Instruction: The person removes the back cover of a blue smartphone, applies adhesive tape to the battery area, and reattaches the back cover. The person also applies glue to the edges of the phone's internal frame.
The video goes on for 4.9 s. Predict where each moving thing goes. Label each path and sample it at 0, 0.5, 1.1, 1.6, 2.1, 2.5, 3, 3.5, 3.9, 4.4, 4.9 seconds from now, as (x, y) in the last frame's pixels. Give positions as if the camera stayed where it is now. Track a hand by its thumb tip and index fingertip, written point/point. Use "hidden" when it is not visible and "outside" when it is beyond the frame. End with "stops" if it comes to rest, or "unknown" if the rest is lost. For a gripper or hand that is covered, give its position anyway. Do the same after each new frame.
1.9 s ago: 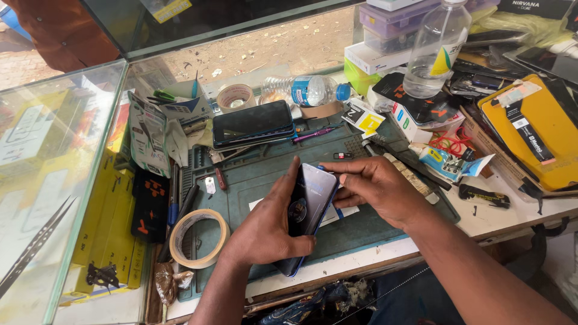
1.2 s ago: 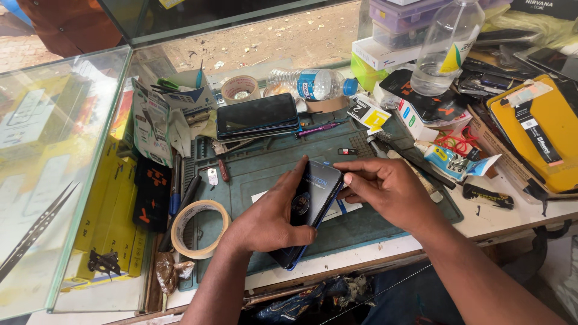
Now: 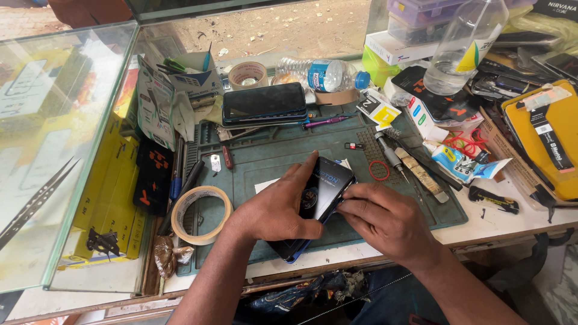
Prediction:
blue smartphone: (312, 208) (311, 209) (313, 209) (307, 182) (289, 165) (288, 170) (290, 172) (294, 174) (295, 186) (293, 191) (300, 186)
blue phone back cover: hidden hidden hidden (319, 184) (292, 162) (288, 162) (290, 166) (295, 173) (296, 183) (293, 191) (300, 186)
left hand: (315, 232)/(309, 150) (314, 232)/(313, 151) (315, 232)/(315, 149) (319, 205)/(289, 120) (291, 168)/(235, 138) (283, 163)/(245, 146) (288, 166)/(250, 150) (287, 166)/(259, 148) (275, 184)/(305, 159) (252, 187)/(294, 161) (291, 170)/(288, 149)
right hand: (344, 216)/(342, 206) (341, 217)/(343, 205) (343, 213)/(349, 203) (333, 210)/(335, 190) (332, 221)/(321, 188) (331, 214)/(324, 183) (337, 212)/(330, 184) (341, 215)/(325, 181) (340, 228)/(322, 195) (315, 250)/(323, 198) (334, 240)/(333, 197)

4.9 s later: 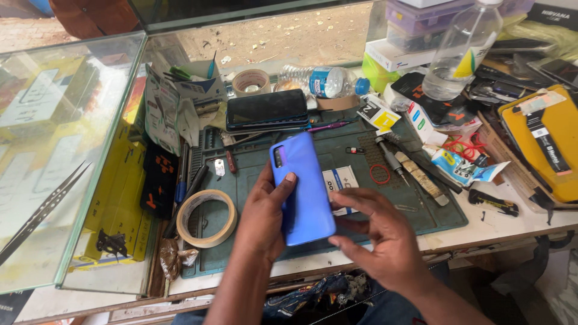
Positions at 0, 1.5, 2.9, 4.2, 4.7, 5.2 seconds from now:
blue smartphone: (303, 189) (312, 195) (307, 206) stops
blue phone back cover: (303, 189) (312, 195) (307, 204) stops
left hand: (293, 173)/(290, 153) (319, 174)/(307, 159) (318, 224)/(300, 189) (327, 217)/(306, 185) (330, 210)/(305, 180) (321, 198)/(303, 181)
right hand: (336, 241)/(335, 199) (334, 214)/(326, 187) (315, 264)/(306, 253) (296, 255)/(288, 245) (295, 253)/(279, 245) (320, 236)/(313, 231)

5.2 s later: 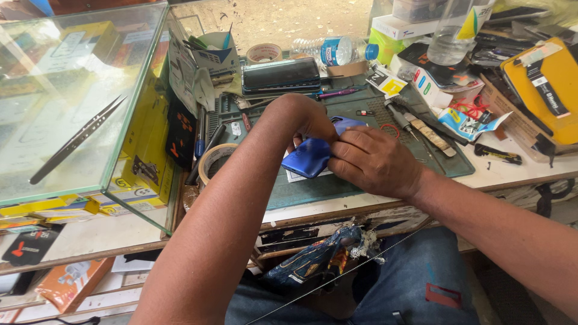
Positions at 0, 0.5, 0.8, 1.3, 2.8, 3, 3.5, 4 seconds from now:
blue phone back cover: (322, 146) (323, 145) (322, 146) (323, 150) (328, 148) (327, 146) (326, 134) (317, 126)
left hand: (336, 144)/(318, 136) (331, 168)/(319, 148) (332, 171)/(318, 146) (327, 176)/(316, 134) (328, 176)/(323, 121) (328, 170)/(319, 128) (326, 147)/(319, 128) (314, 130)/(313, 129)
right hand: (339, 168)/(333, 162) (346, 159)/(347, 154) (357, 147)/(362, 137) (367, 145)/(369, 132) (367, 149)/(364, 136) (369, 145)/(367, 133) (369, 124)/(369, 109) (333, 174)/(320, 157)

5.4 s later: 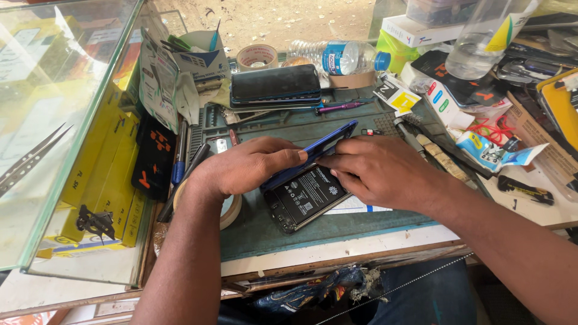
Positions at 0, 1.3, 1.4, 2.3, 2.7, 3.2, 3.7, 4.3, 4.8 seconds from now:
blue phone back cover: (310, 154) (306, 154) (307, 154) (307, 158) (314, 165) (318, 185) stops
left hand: (301, 154)/(295, 154) (295, 152)/(293, 154) (295, 153)/(293, 156) (300, 163)/(306, 147) (313, 184)/(309, 145) (306, 212)/(312, 147) (269, 128)/(267, 112) (207, 67)/(210, 55) (280, 41)/(284, 37)
right hand: (337, 177)/(324, 164) (329, 174)/(317, 168) (329, 175)/(315, 167) (341, 147)/(344, 135) (354, 149)/(347, 135) (367, 163)/(350, 144) (379, 133)/(375, 125) (387, 116)/(383, 108) (392, 107)/(390, 98)

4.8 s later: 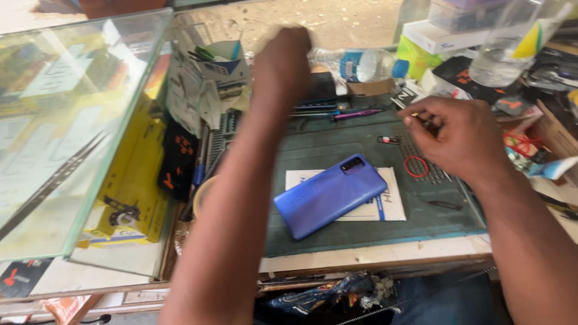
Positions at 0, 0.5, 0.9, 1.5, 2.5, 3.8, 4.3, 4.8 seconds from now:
beige masking tape roll: (219, 201) (219, 201) (219, 201) (233, 199) (345, 134) (321, 116) (313, 122) (313, 125)
left hand: (298, 53)/(303, 49) (271, 65)/(273, 65) (265, 68)/(269, 66) (262, 212)/(241, 194) (326, 152)/(331, 138) (329, 152)/(332, 131) (327, 141)/(318, 142) (319, 132)/(309, 146)
right hand: (408, 119)/(405, 110) (404, 126)/(401, 117) (420, 112)/(414, 106) (440, 107)/(437, 107) (357, 150)/(355, 102) (361, 122)/(360, 113) (346, 152)/(355, 140) (337, 149)/(349, 136)

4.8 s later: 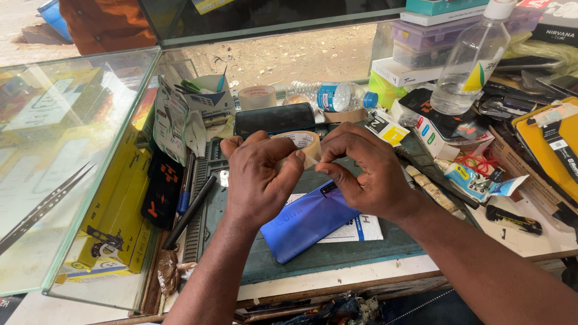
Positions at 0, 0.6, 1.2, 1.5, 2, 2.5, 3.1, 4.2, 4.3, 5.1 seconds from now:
blue smartphone: (311, 221) (311, 221) (311, 221) (311, 221) (310, 218) (313, 217) (319, 214) (330, 218) (328, 215) (318, 216)
blue phone back cover: (311, 219) (311, 219) (311, 219) (311, 219) (310, 216) (313, 215) (319, 214) (334, 226) (333, 225) hidden
beige masking tape roll: (293, 151) (235, 130) (208, 161) stops
small piece of masking tape: (312, 160) (331, 137) (313, 153) (310, 150) (313, 155) (312, 161) (348, 152) (367, 170) (361, 175) (369, 213)
left hand: (299, 156)/(291, 170) (240, 126)/(241, 135) (224, 174)/(217, 166) (261, 162)/(243, 143) (306, 263)/(284, 206) (299, 259)/(285, 211) (295, 251)/(302, 188) (295, 246)/(309, 222) (297, 246)/(311, 221) (340, 251)/(336, 236)
right hand: (315, 172)/(325, 160) (345, 146)/(348, 144) (324, 169)/(325, 161) (334, 200)/(318, 156) (352, 228)/(321, 160) (357, 227)/(321, 166) (360, 201)/(354, 159) (375, 222)/(376, 181) (373, 221)/(369, 185) (394, 268)/(376, 229)

